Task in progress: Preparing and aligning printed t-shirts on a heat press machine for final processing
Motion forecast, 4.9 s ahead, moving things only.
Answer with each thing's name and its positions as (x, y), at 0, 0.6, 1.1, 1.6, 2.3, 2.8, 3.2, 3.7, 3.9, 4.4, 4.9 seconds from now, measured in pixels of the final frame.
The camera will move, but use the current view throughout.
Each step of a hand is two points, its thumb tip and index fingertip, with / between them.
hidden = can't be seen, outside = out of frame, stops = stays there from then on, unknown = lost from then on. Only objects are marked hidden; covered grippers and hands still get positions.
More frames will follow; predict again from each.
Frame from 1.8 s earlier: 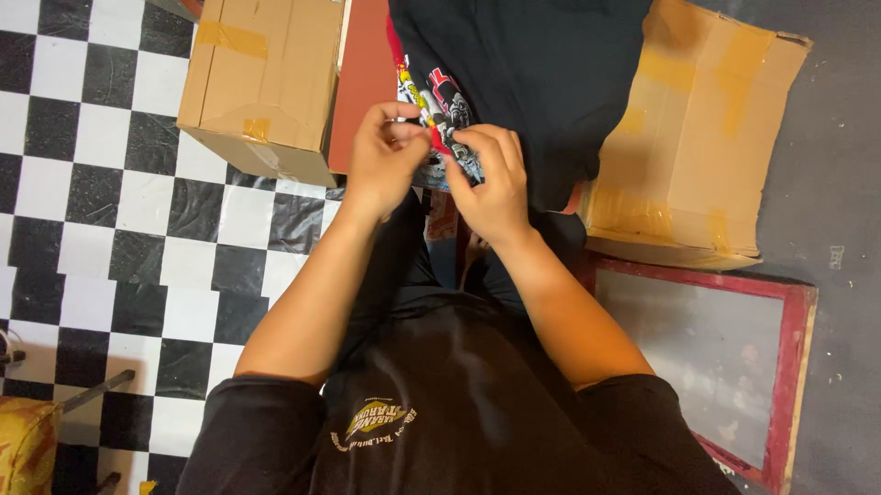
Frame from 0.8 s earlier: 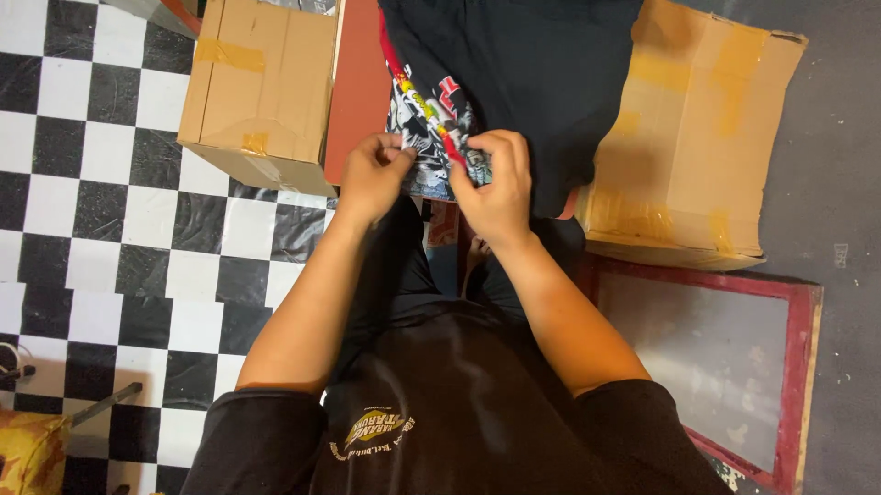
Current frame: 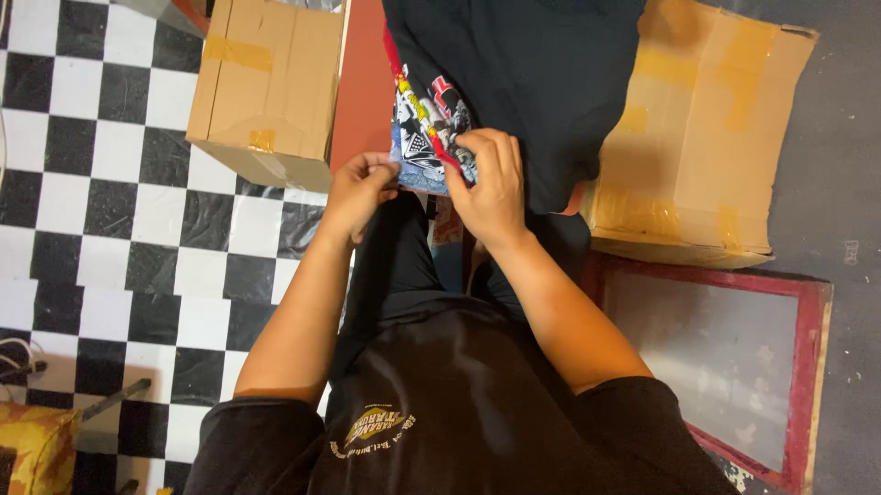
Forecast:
black Metallica t-shirt: (512, 85) (502, 89) (503, 104) (509, 84) (500, 99) (627, 147) (856, 119) (688, 124) (692, 132) stops
black GREEN 27 t-shirt: hidden hidden hidden hidden hidden (535, 24) (535, 24) (535, 24) (535, 24) (535, 24) (525, 80)
red t-shirt with yellow print: (420, 113) hidden hidden hidden hidden hidden hidden hidden hidden hidden (450, 185)
left hand: (395, 169)/(391, 162) (414, 158)/(392, 142) (390, 158)/(384, 147) (402, 101)/(395, 92) (401, 142)/(395, 133) (569, 122)/(566, 59) (848, 77)/outside (664, 107)/(690, 77) (648, 103)/(665, 85) (406, 138)/(394, 112) (419, 144)/(409, 139)
right hand: (443, 159)/(452, 142) (457, 216)/(462, 173) (522, 176)/(532, 167) (559, 193)/(554, 216) (558, 148)/(566, 137) (711, 160)/(750, 124) outside (645, 199)/(655, 203) (649, 199)/(677, 200) (541, 167)/(554, 152) (551, 165)/(574, 158)

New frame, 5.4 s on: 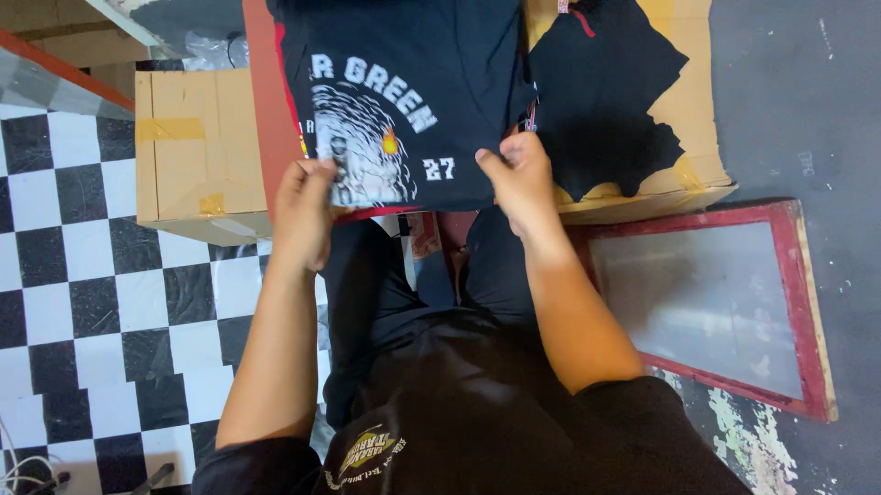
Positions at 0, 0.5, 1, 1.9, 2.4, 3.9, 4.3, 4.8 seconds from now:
black GREEN 27 t-shirt: (406, 96) (406, 101) (412, 90) (422, 115) (652, 76) (609, 92) stops
left hand: (329, 162)/(327, 172) (337, 155)/(336, 133) (315, 126)/(317, 95) (330, 150)/(320, 110) (562, 54)/outside (346, 177)/(310, 163) (339, 178)/(318, 184) (321, 154)/(303, 145)
right hand: (479, 150)/(495, 149) (475, 142)/(485, 135) (454, 139)/(465, 146) (487, 138)/(495, 97) (694, 104)/(735, 69) (472, 152)/(495, 132) (480, 150)/(498, 151) (487, 147)/(502, 142)

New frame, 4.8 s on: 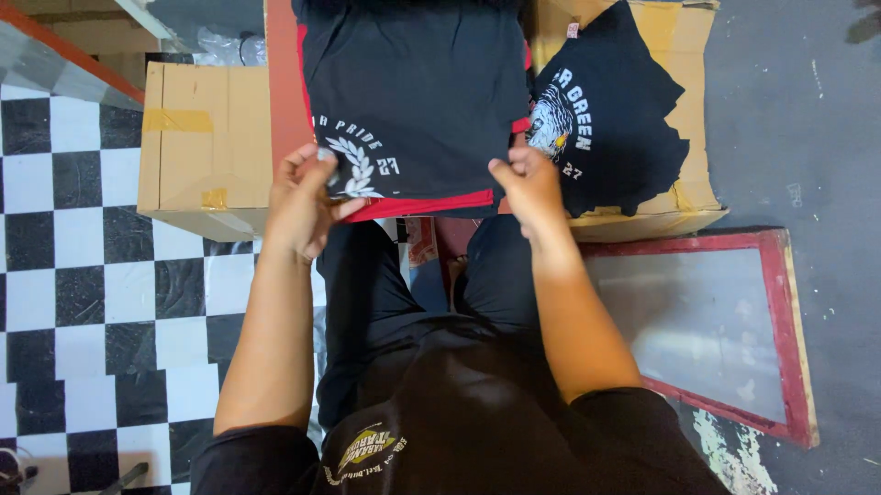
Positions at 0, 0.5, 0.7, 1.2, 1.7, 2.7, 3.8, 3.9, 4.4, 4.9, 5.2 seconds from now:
black PRIDE 27 t-shirt: (413, 103) (425, 93) (427, 97) (442, 121) (696, 93) (620, 114) (611, 108) stops
red t-shirt with yellow print: (420, 205) (420, 205) (420, 205) (420, 205) (420, 205) (420, 205) (412, 87) (412, 84) (410, 102) (631, 99) (693, 93)
left hand: (331, 157)/(313, 145) (317, 141)/(298, 111) (323, 145)/(326, 142) (335, 139)/(322, 100) (588, 59)/(616, 29) (342, 141)/(332, 128) (310, 102)/(316, 108) (308, 103)/(315, 109) (323, 146)/(319, 147) (568, 57)/(568, 44) (576, 55)/(580, 24)
right hand: (494, 160)/(508, 156) (514, 129)/(503, 136) (489, 121)/(492, 122) (504, 145)/(515, 107) (717, 143)/(774, 105) (596, 186)/(620, 178) (470, 150)/(464, 164) (477, 128)/(460, 139) (463, 137)/(472, 114) (660, 118)/(683, 96) (683, 142)/(702, 130)

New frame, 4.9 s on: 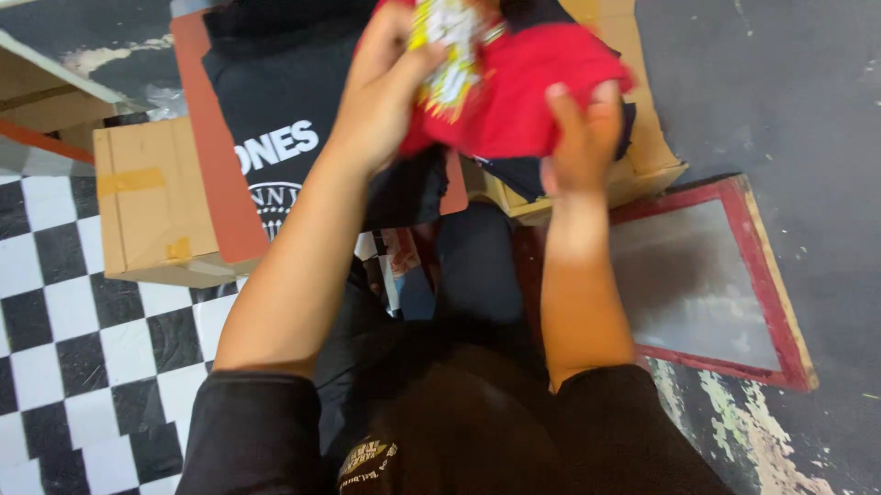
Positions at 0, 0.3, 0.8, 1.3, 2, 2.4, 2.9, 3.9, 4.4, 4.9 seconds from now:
red t-shirt with yellow print: (509, 83) (593, 59) (537, 86) (534, 76) stops
black Ramones t-shirt: (303, 124) (303, 124) (303, 124) (334, 116) (320, 122) (311, 113) (327, 109) (322, 138) (399, 121) (534, 77)
left hand: (436, 54)/(434, 40) (470, 45)/(466, 13) (358, 144)/(354, 131) (290, 213)/(269, 210) (245, 165)/(222, 147) (232, 153)/(222, 132) (259, 179)/(240, 176) (241, 191)/(236, 170) (319, 142)/(308, 50) (451, 116)/(453, 85)
right hand: (557, 93)/(572, 66) (605, 108)/(623, 91) (558, 158)/(579, 154) (415, 168)/(427, 157) (439, 163)/(447, 161) (412, 170)/(417, 190) (399, 119)/(411, 133) (373, 143)/(394, 107) (476, 107)/(480, 67) (550, 147)/(563, 130)

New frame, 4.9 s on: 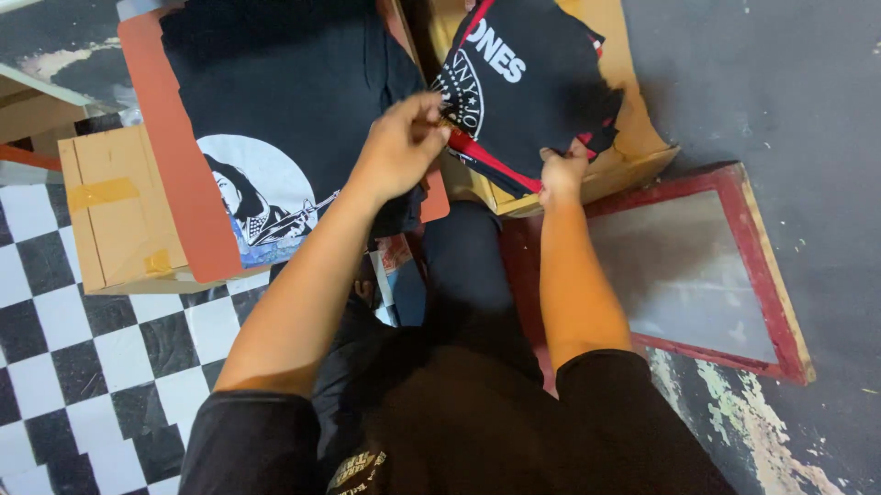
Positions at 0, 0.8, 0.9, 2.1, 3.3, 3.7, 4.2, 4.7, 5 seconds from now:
black t-shirt with white circle portrait: (282, 131) (282, 131) (297, 140) (279, 151) (277, 134) (276, 138) (292, 153) (300, 155) (302, 156)
left hand: (441, 135)/(442, 102) (257, 212)/(240, 209) (264, 223)/(248, 220) (265, 217)/(251, 210) (202, 166)/(219, 161) (220, 190)/(228, 186) (265, 231)/(255, 215) (240, 207)/(241, 207) (265, 214)/(246, 194)
right hand: (547, 153)/(560, 136) (465, 150)/(462, 137) (414, 166)/(425, 156) (415, 183)/(439, 170) (361, 170)/(326, 197) (401, 138)/(401, 146) (421, 205)/(420, 190) (406, 159)/(415, 155) (384, 166)/(394, 148)

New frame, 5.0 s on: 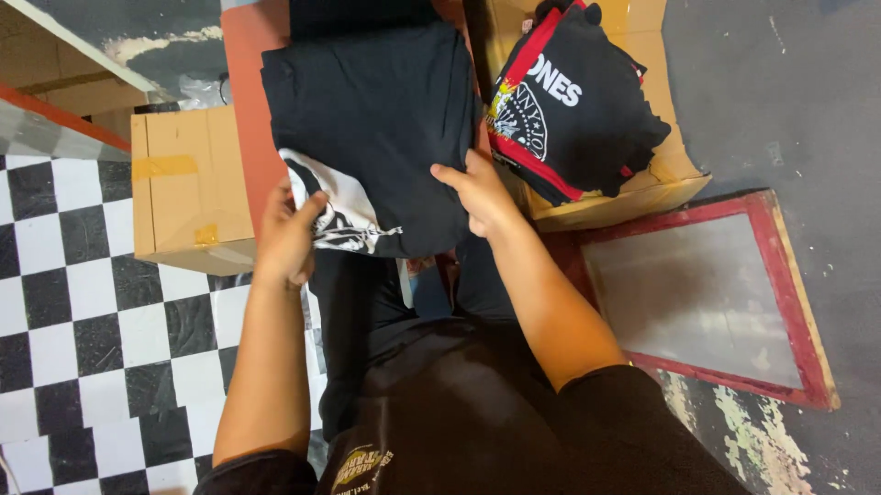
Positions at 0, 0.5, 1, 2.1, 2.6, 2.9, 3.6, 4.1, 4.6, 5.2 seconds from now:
black t-shirt with white circle portrait: (374, 144) (432, 148) (569, 96) (552, 96) (552, 96) (552, 96) (552, 96) (552, 96) hidden hidden
black t-shirt with blue print and gothic lettering: (327, 225) (327, 225) (327, 225) (356, 125) (331, 134) (326, 133) (317, 144) (413, 102) (559, 84) (565, 89)
left hand: (319, 200)/(301, 181) (365, 150)/(336, 82) (485, 139)/(459, 108) (313, 199)/(297, 199) (291, 177)/(288, 179) (285, 167)/(277, 168) (271, 179)/(256, 164) (343, 117)/(330, 58) (404, 162)/(403, 142) (358, 200)/(357, 182)
right hand: (433, 165)/(441, 149) (493, 141)/(490, 98) (566, 162)/(602, 158) (435, 165)/(460, 137) (435, 157)/(451, 156) (440, 128)/(466, 120) (400, 145)/(408, 121) (494, 99)/(528, 71) (585, 135)/(612, 132) (593, 149)/(644, 147)

